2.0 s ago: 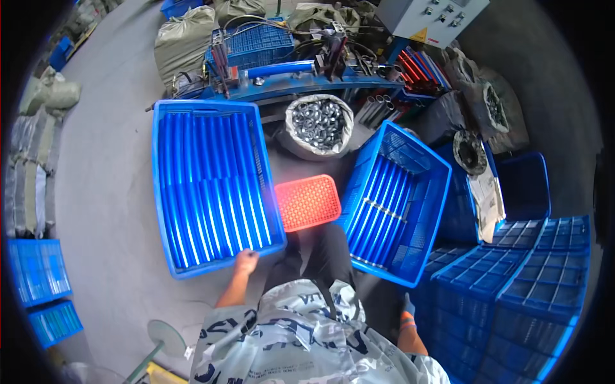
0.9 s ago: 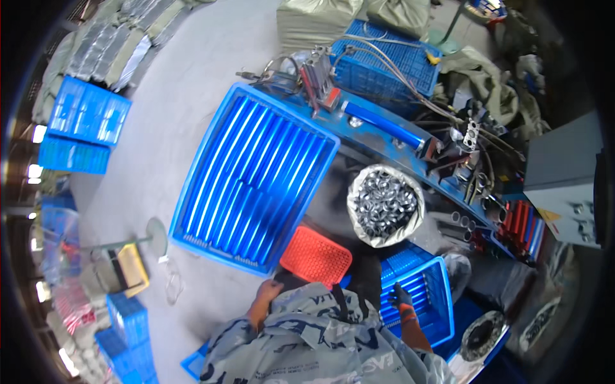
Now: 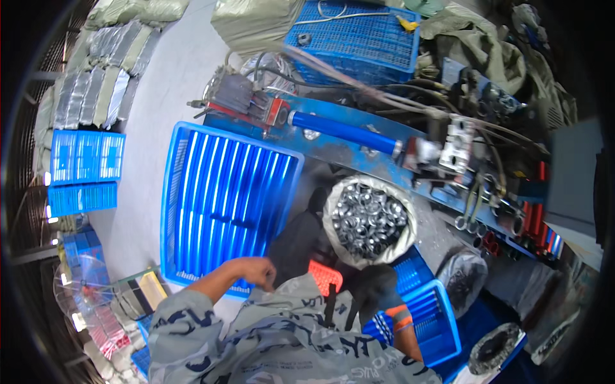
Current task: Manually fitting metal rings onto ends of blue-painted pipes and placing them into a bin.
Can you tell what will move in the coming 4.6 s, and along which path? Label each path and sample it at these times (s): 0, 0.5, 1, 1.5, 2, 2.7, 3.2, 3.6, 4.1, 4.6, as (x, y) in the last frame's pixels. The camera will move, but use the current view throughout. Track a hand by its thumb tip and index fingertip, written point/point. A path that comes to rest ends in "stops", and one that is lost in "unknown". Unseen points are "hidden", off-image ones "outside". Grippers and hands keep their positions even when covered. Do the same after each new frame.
large blue plastic crate of pipes: (227, 209) (227, 209) (214, 215) (213, 213) (214, 219) stops
blue-painted pipe: (344, 132) (344, 132) (344, 132) (344, 132) (344, 132) (344, 132) (342, 145) (327, 145) (385, 365) (378, 333)
left hand: (269, 292)/(267, 286) (248, 204)/(244, 196) (162, 210)/(158, 212) (194, 198)/(173, 191) (229, 211)/(211, 196) (244, 221)/(235, 204) (242, 220)/(232, 205) (239, 217)/(229, 203) (277, 245)/(277, 233) (318, 336)/(326, 342)
right hand: (365, 301)/(366, 295) (318, 230)/(323, 220) (262, 217)/(274, 203) (273, 211)/(282, 198) (262, 222)/(265, 209) (322, 249)/(333, 242) (329, 171)/(325, 153) (318, 178)/(315, 164) (368, 355)/(381, 362) (363, 334)/(375, 342)

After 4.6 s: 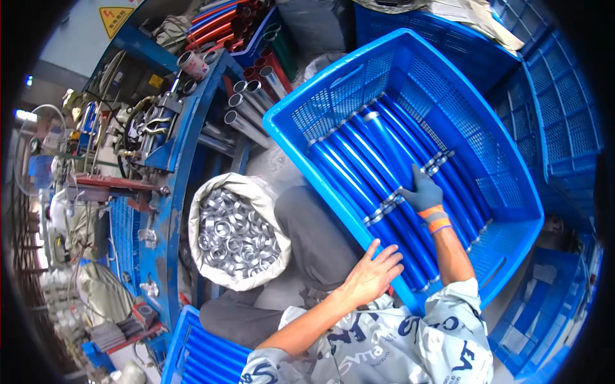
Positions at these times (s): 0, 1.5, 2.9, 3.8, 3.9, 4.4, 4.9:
blue-painted pipe: hidden hidden (184, 370) (188, 360) (190, 361) (161, 371) (180, 355)
silver metal ring: hidden hidden hidden (192, 306) (194, 307) (126, 376) outside
silver metal ring: hidden hidden hidden (203, 316) (205, 315) (208, 282) (185, 312)
left hand: (386, 284)/(399, 266) (347, 295)/(345, 287) (204, 364)/(188, 363) (212, 360)/(194, 345) (213, 360)/(194, 345) (177, 364)/(171, 353) (185, 362)/(185, 345)
right hand: (399, 192)/(412, 165) (262, 241)/(241, 225) (260, 230)/(256, 222) (217, 308)/(198, 284) (219, 309)/(199, 285) (219, 263)/(220, 264) (214, 311)/(194, 282)

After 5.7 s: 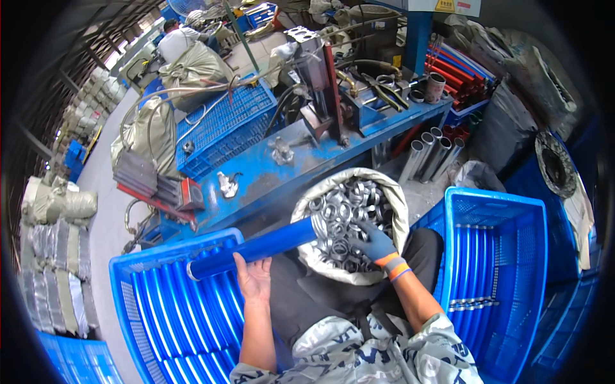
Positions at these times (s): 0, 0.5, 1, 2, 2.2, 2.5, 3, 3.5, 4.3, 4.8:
blue-painted pipe: (256, 249) (256, 156) (253, 153) (259, 150) stops
blue-painted pipe: hidden hidden hidden (141, 318) (144, 310) (148, 309) (150, 311) (242, 265) (262, 280) (198, 260)
silver metal ring: (191, 272) (200, 185) (203, 183) (207, 180) stops
silver metal ring: (319, 228) (309, 130) (304, 123) (310, 125) stops
silver metal ring: hidden hidden hidden hidden hidden hidden hidden (349, 253) (344, 247) (117, 208)
silver metal ring: hidden hidden hidden hidden hidden hidden hidden (334, 257) (350, 265) (361, 244)
left hand: (236, 254)/(249, 242) (249, 152)/(254, 155) (255, 158)/(260, 163) (151, 319)/(138, 328) (154, 310)/(143, 322) (160, 313)/(144, 321) (165, 311)/(148, 315) (233, 285)/(223, 261) (249, 296)/(250, 267) (226, 274)/(216, 253)
right hand: (354, 244)/(361, 223) (355, 265)/(359, 245) (362, 261)/(360, 249) (351, 265)/(357, 255) (355, 262)/(364, 256) (359, 258)/(365, 253) (395, 230)/(382, 226) (362, 253)/(333, 243) (345, 270)/(340, 230) (357, 244)/(355, 245)

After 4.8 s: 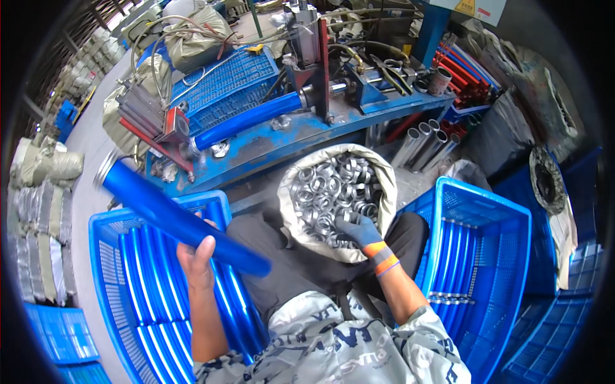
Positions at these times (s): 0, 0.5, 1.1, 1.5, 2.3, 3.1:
blue-painted pipe: (248, 119) (248, 119) (248, 119) (255, 118) (503, 189) (452, 262)
blue-painted pipe: (184, 226) (237, 243) (215, 231) (192, 246) (239, 124) (241, 115)
silver metal ring: (194, 145) (194, 145) (194, 145) (202, 140) (541, 103) (464, 213)
silver metal ring: (303, 100) (303, 100) (303, 100) (311, 99) (448, 257) hidden
silver metal ring: (106, 169) (152, 250) (153, 253) (132, 275) (184, 151) (191, 142)
silver metal ring: (344, 220) (326, 234) (282, 208) (255, 216) (297, 103) (284, 97)
left hand: (213, 240)/(203, 219) (230, 245)/(228, 231) (199, 236)/(213, 221) (178, 255)/(190, 243) (238, 116)/(243, 125) (227, 123)/(236, 133)
right hand: (340, 220)/(338, 221) (325, 251)/(327, 205) (298, 169)/(296, 146) (274, 114)/(265, 93) (474, 226)/(482, 209) (442, 277)/(459, 269)

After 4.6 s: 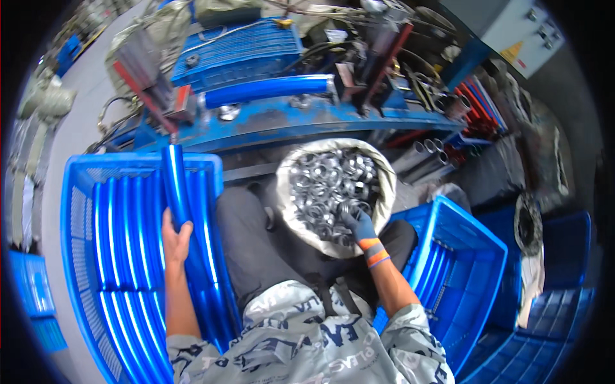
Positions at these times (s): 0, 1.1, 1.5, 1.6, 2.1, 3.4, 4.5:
blue-painted pipe: (267, 88) (267, 88) (267, 88) (267, 88) (267, 88) (271, 88) (451, 264)
blue-painted pipe: (181, 216) (253, 239) (182, 207) (188, 217) (234, 223) (207, 192) (228, 82)
silver metal ring: (203, 100) (203, 100) (203, 100) (203, 100) (203, 100) (206, 88) (481, 214)
silver metal ring: (356, 210) (336, 223) (111, 127) (85, 167) (144, 229) (133, 215) (164, 103)
silver metal ring: hidden hidden hidden hidden (334, 200) (289, 165) (297, 67)
left hand: (189, 225)/(173, 208) (254, 256)/(266, 220) (222, 228)/(200, 192) (215, 225)/(198, 194) (207, 223)/(219, 210) (183, 203)/(198, 190) (229, 92)/(232, 98)
right hand: (342, 212)/(338, 207) (338, 232)/(336, 205) (313, 206)/(325, 191) (310, 203)/(321, 194) (349, 203)/(340, 190) (297, 90)/(298, 66) (436, 286)/(454, 278)

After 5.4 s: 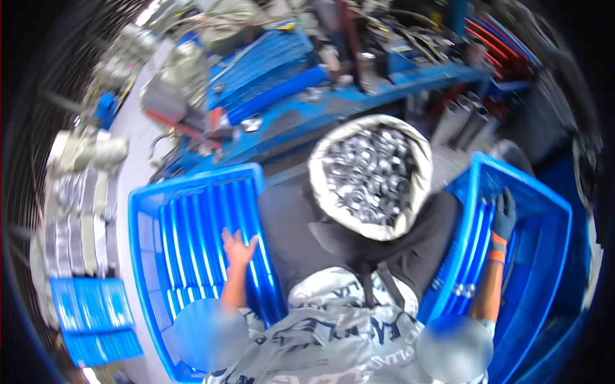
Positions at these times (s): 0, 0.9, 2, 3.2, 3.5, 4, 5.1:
blue-painted pipe: (275, 95) (275, 95) (275, 95) (275, 95) (275, 95) (275, 95) (552, 274)
blue-painted pipe: hidden hidden (256, 230) (250, 220) (245, 222) (232, 206) (286, 100)
silver metal ring: (225, 120) (225, 120) (225, 120) (225, 120) (225, 120) (225, 120) (589, 193)
silver metal ring: (326, 73) (326, 73) (326, 73) (326, 73) (326, 73) (326, 73) (502, 339)
silver metal ring: hidden hidden (336, 209) (186, 233) (179, 234) (183, 229) (232, 128)
silver metal ring: hidden hidden hidden (328, 203) (319, 207) (282, 180) (342, 76)
left hand: (252, 238)/(234, 232) (213, 243)/(200, 243) (249, 244)/(251, 218) (235, 222)/(246, 211) (234, 224)/(241, 213) (209, 214)/(228, 200) (278, 97)/(287, 107)
right hand: (495, 202)/(498, 193) (344, 200)/(340, 194) (332, 232)/(339, 191) (332, 213)/(329, 199) (315, 227)/(323, 186) (277, 125)/(280, 103) (529, 298)/(552, 290)

